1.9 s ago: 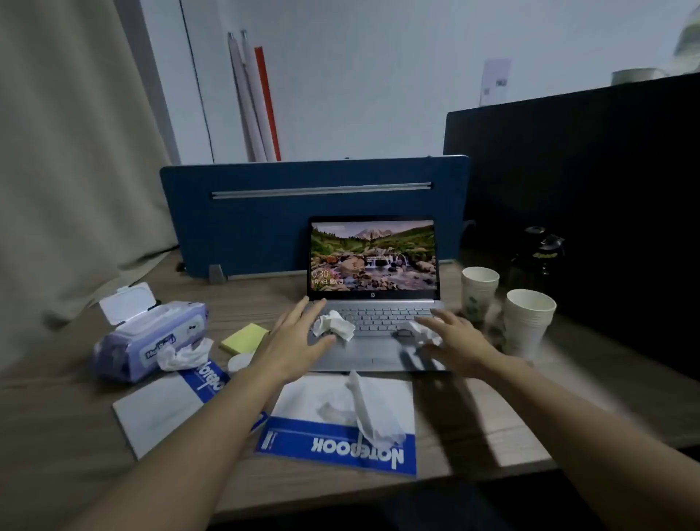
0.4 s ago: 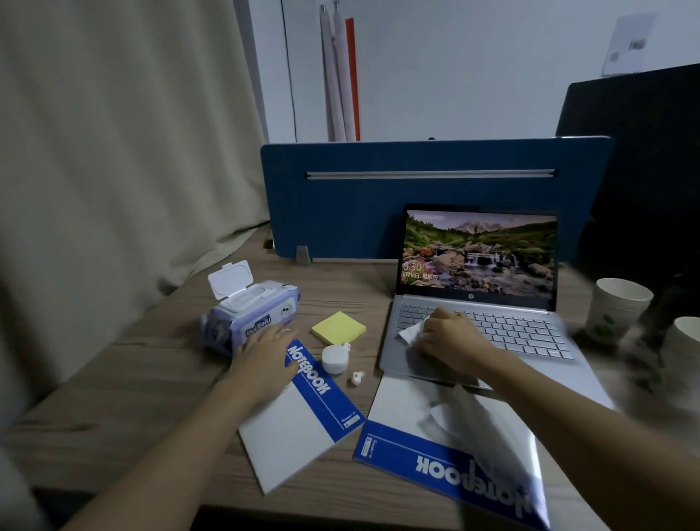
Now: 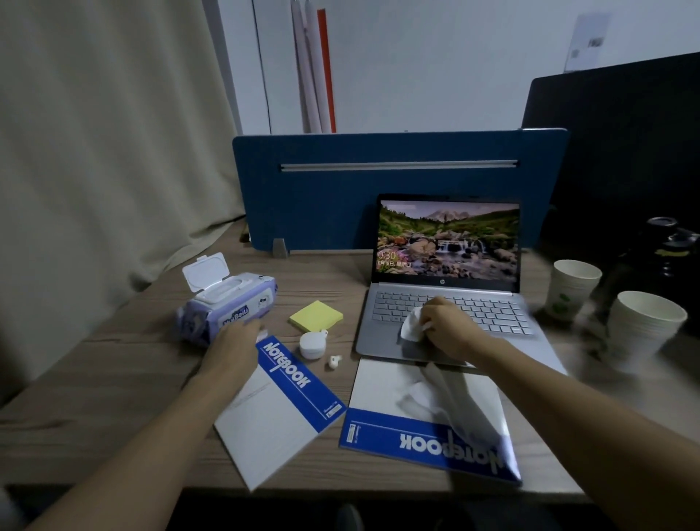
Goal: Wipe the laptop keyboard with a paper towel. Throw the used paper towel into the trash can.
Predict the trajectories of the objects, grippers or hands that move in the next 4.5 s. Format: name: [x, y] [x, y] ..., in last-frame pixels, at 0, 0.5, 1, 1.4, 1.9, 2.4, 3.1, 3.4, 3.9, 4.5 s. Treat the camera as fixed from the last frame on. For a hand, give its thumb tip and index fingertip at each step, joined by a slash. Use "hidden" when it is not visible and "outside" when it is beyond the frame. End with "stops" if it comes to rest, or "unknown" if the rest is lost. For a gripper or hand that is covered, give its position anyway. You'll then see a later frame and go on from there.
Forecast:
crumpled white paper towel: [412, 325] [442, 326] [515, 351] [524, 356] [566, 382] outside outside outside hidden hidden
crumpled white paper towel: [260, 334] [360, 349] hidden hidden hidden hidden hidden hidden hidden hidden
large white paper towel: [457, 403] [457, 403] [479, 416] [482, 411] [499, 411] outside outside outside outside outside
left hand: [258, 347]/[258, 328] [342, 344]/[355, 318] [481, 400]/[468, 357] [505, 438]/[477, 385] [495, 409]/[498, 394] outside outside outside outside outside
right hand: [431, 329]/[422, 330] [463, 330]/[458, 331] [540, 359]/[529, 351] [550, 369]/[542, 360] [593, 398]/[582, 383] outside outside outside outside outside

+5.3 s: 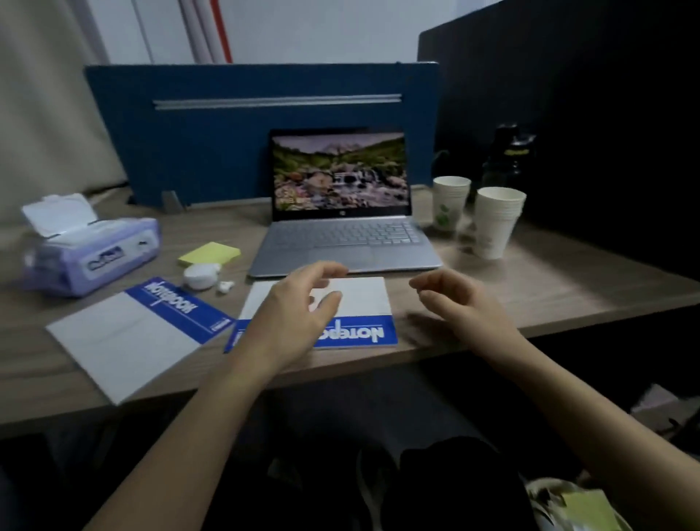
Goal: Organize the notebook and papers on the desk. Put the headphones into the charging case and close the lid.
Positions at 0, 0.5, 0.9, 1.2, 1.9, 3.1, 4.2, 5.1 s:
blue and white notebook: [334, 312] [320, 317] [330, 334] [317, 341] [161, 328] [130, 331] [156, 333] [156, 333]
white earbud charging case: [200, 276] [200, 276] [200, 276] [200, 276] [200, 276] [200, 276] [208, 261] [216, 250]
left hand: [340, 289]/[349, 270] [307, 340]/[290, 293] [306, 379]/[293, 320] [248, 360]/[274, 328] [103, 378]/[105, 353] [216, 340]/[189, 318] [219, 270]/[216, 250] [217, 267]/[214, 233]
right hand: [418, 293]/[410, 287] [348, 297]/[351, 283] [361, 336]/[357, 305] [364, 399]/[341, 335] [268, 326]/[262, 317] [229, 297]/[214, 294] [241, 249]/[234, 248] [228, 250]/[218, 242]

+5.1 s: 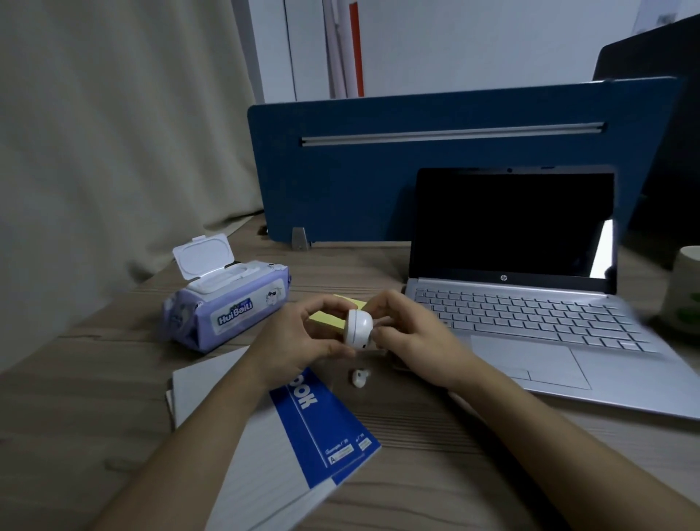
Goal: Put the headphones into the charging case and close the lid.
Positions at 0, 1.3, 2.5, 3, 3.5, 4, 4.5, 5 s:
white earbud charging case: [358, 328] [326, 340] [342, 361] [340, 362] [336, 351] stops
white earbud: [360, 378] [360, 375] [341, 357] [333, 362] [328, 354] stops
white earbud: [362, 332] [362, 332] [362, 332] [362, 332] [362, 332] [356, 336] [348, 341] [343, 351]
left hand: [355, 350]/[357, 304] [319, 310]/[321, 301] [335, 320]/[345, 315] [335, 319]/[343, 316] [326, 313]/[333, 310] [323, 310]/[332, 308] [317, 313]/[333, 310] [323, 313]/[339, 309]
right hand: [373, 332]/[363, 319] [353, 381]/[348, 362] [339, 358]/[354, 349] [361, 345]/[339, 340] [386, 323]/[379, 314] [358, 326]/[363, 319] [352, 344]/[344, 330] [350, 345]/[330, 321]

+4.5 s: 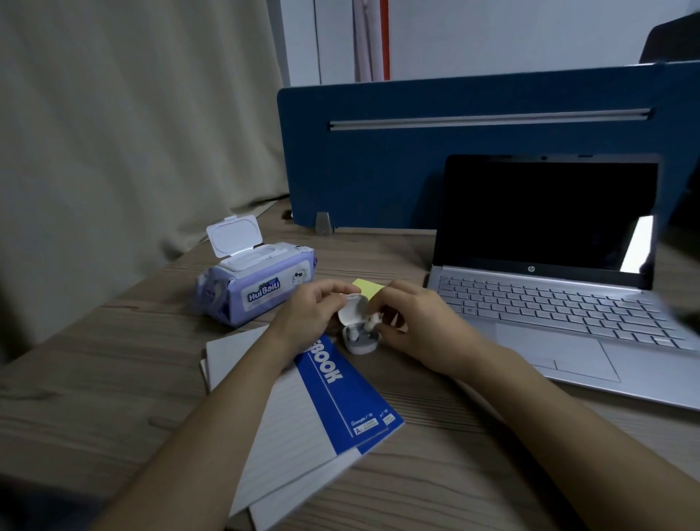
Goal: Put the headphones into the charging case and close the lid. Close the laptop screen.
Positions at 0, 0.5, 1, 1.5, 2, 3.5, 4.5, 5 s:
white earbud charging case: [359, 331] [360, 333] [362, 337] [374, 333] [383, 323] stops
silver HP laptop: [540, 272] [540, 272] [540, 272] [540, 272] [540, 272] [535, 278] [578, 289] [587, 330]
left hand: [343, 295]/[358, 292] [348, 294]/[364, 292] [345, 274]/[365, 307] [332, 270]/[354, 291] [345, 288]/[358, 290] [417, 260]/[426, 268] [420, 245]/[430, 250] [425, 298]/[417, 296]
right hand: [377, 325]/[370, 311] [375, 326]/[356, 302] [416, 292]/[399, 285] [377, 342]/[367, 315] [415, 299]/[414, 288] [526, 173]/[546, 152] [572, 225]/[582, 203] [586, 344]/[576, 302]

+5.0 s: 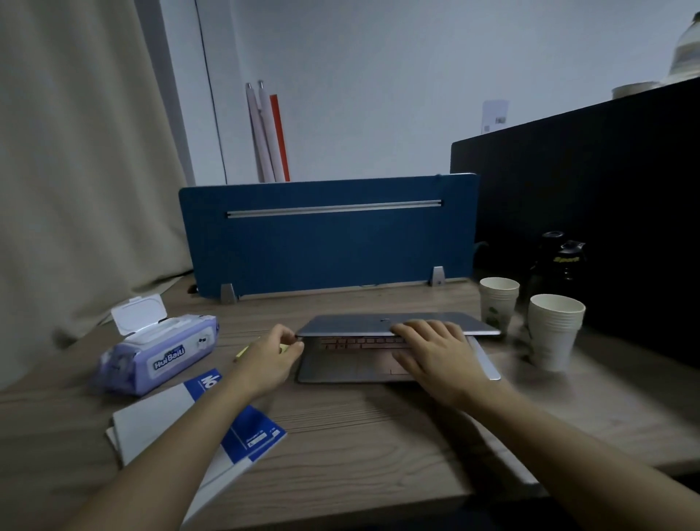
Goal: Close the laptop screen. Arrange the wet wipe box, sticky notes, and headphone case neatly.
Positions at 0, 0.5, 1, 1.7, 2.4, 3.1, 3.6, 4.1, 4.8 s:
white earbud charging case: [274, 366] [274, 366] [274, 366] [274, 366] [274, 366] [274, 366] [294, 359] [360, 341] [363, 340]
silver HP laptop: [394, 343] [395, 346] [382, 328] [368, 304] stops
yellow sticky note pad: [242, 353] [242, 353] [242, 353] [242, 353] [242, 353] [242, 353] [242, 353] [242, 353] [272, 343]
left hand: [300, 340]/[297, 340] [333, 376]/[334, 363] [336, 356]/[337, 349] [325, 324]/[334, 317] [323, 332]/[327, 315] [278, 373]/[256, 343] [300, 360]/[286, 350] [363, 342]/[353, 329] [285, 360]/[254, 335]
right hand: [396, 352]/[393, 327] [415, 385]/[409, 364] [412, 355]/[397, 338] [393, 322]/[380, 309] [389, 324]/[381, 316] [338, 364]/[336, 349] [356, 353]/[351, 348] [384, 336]/[380, 331] [382, 328]/[374, 331]

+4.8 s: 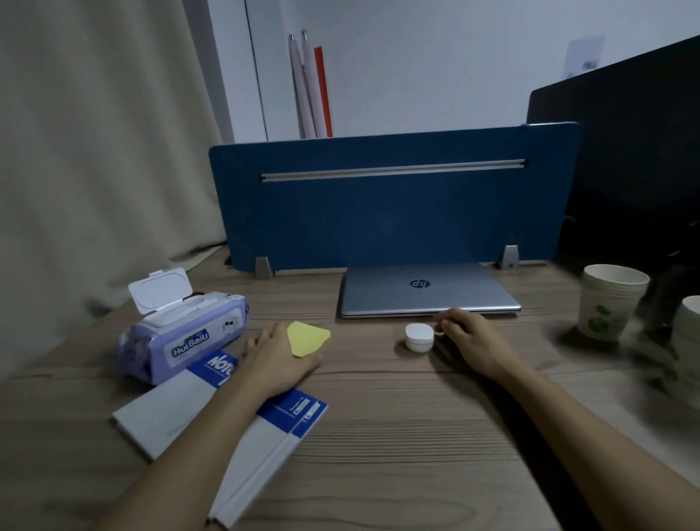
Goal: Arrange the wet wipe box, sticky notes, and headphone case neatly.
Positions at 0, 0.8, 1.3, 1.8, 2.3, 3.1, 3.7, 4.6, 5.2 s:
blue and white notebook: [224, 427] [224, 427] [224, 427] [224, 427] [224, 427] [224, 427] [224, 427] [244, 421] [257, 443]
blue and white notebook: hidden hidden hidden hidden hidden hidden hidden [222, 478] [268, 517]
yellow sticky note pad: [306, 338] [341, 346] stops
purple wet wipes pack: [183, 336] [183, 336] [194, 334] [199, 324] [203, 326] [222, 302] [247, 277] [220, 290] [220, 290]
left hand: [323, 354]/[288, 320] [328, 350]/[307, 308] [162, 331]/[127, 296] [198, 332]/[185, 294] [192, 340]/[192, 309] [227, 322]/[213, 283] [256, 296]/[240, 264] [189, 404]/[182, 378] [231, 441]/[211, 392]
right hand: [444, 322]/[433, 325] [436, 323]/[429, 324] [335, 318]/[333, 311] [297, 327]/[292, 325] [290, 338]/[289, 334] [324, 328]/[330, 327] [320, 322]/[326, 323] [298, 398]/[296, 389] [294, 501]/[306, 417]

